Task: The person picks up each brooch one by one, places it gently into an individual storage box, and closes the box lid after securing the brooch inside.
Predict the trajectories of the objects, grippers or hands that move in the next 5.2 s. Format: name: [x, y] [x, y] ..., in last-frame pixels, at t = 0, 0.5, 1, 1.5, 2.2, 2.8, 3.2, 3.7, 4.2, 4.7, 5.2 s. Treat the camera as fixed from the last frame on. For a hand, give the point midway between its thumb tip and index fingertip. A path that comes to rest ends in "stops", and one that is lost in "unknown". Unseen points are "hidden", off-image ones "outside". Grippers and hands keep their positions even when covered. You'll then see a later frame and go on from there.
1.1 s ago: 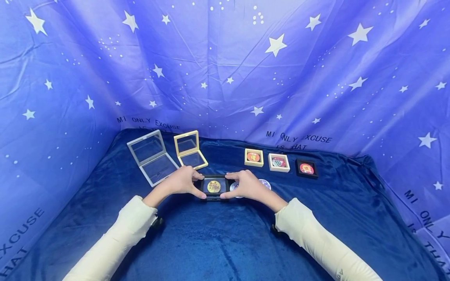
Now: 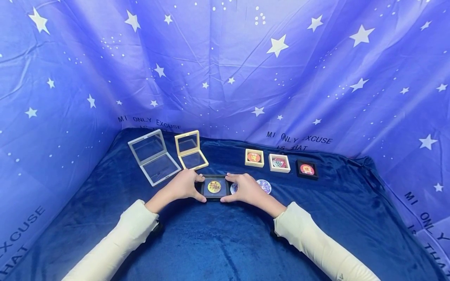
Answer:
black display box with gold brooch: [214, 188] [215, 189] [215, 188] [214, 188] [214, 189] [215, 188] [215, 189] [215, 189] [215, 188] [215, 186] [222, 167]
right hand: [228, 189] [228, 189] [228, 190] [228, 190] [228, 190] [230, 180] [232, 182] [233, 183] [233, 185] [233, 181] [239, 164]

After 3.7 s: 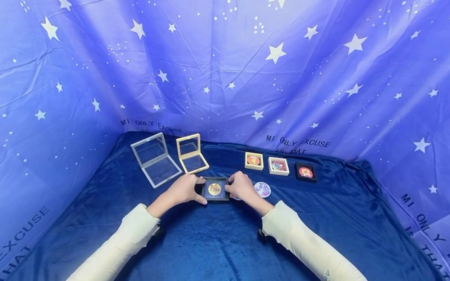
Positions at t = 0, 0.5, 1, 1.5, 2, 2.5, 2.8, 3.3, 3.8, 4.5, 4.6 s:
black display box with gold brooch: [215, 190] [216, 190] [216, 188] [222, 169] [225, 157] stops
left hand: [212, 193] [214, 188] [209, 171] [192, 146] [185, 138] stops
right hand: [233, 185] [233, 187] [233, 183] [239, 166] [243, 154] [243, 151] [243, 154] stops

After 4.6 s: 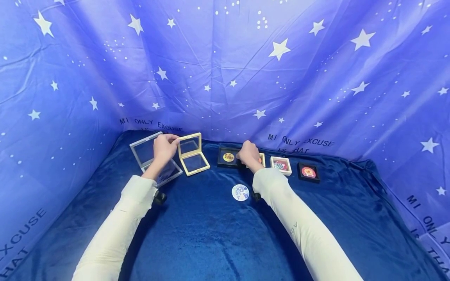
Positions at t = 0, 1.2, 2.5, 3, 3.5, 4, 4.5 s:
pale yellow hinged display box: [193, 155] [204, 166] [214, 178] stops
left hand: [184, 138] [198, 146] [208, 159] stops
right hand: [245, 156] [248, 151] [244, 183] [243, 191] [243, 194] stops

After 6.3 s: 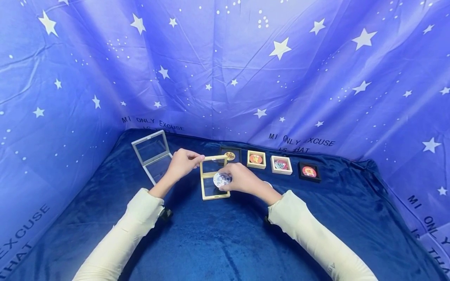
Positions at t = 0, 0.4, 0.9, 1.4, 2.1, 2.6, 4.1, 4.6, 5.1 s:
round white and blue brooch: [222, 180] [218, 182] [216, 184] stops
right hand: [224, 182] [220, 183] [218, 185] [217, 186] [217, 188] [217, 187] [226, 177] [231, 160] [229, 161]

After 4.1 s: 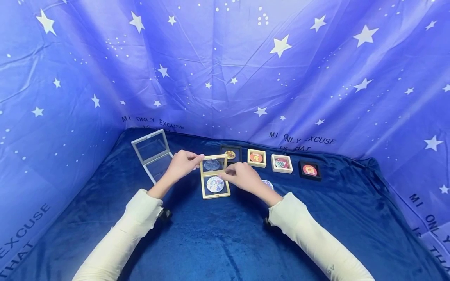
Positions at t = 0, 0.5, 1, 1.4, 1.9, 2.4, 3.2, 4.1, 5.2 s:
left hand: [208, 159] [208, 161] [209, 163] [209, 163] [210, 164] [210, 164] [209, 164] [210, 168] [211, 179]
right hand: [226, 176] [231, 159] [229, 160] [229, 161] [230, 162] [229, 162] [230, 163] [230, 165] [230, 174]

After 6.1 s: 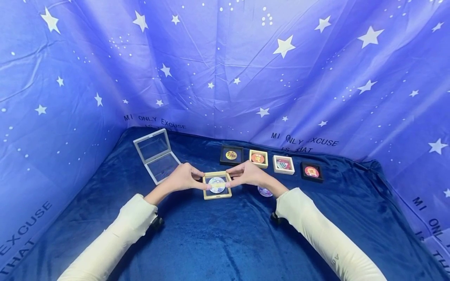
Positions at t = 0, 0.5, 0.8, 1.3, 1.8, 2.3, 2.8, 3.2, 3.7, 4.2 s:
left hand: [213, 183] [213, 184] [214, 186] [214, 186] [214, 188] [214, 191] [214, 192] stops

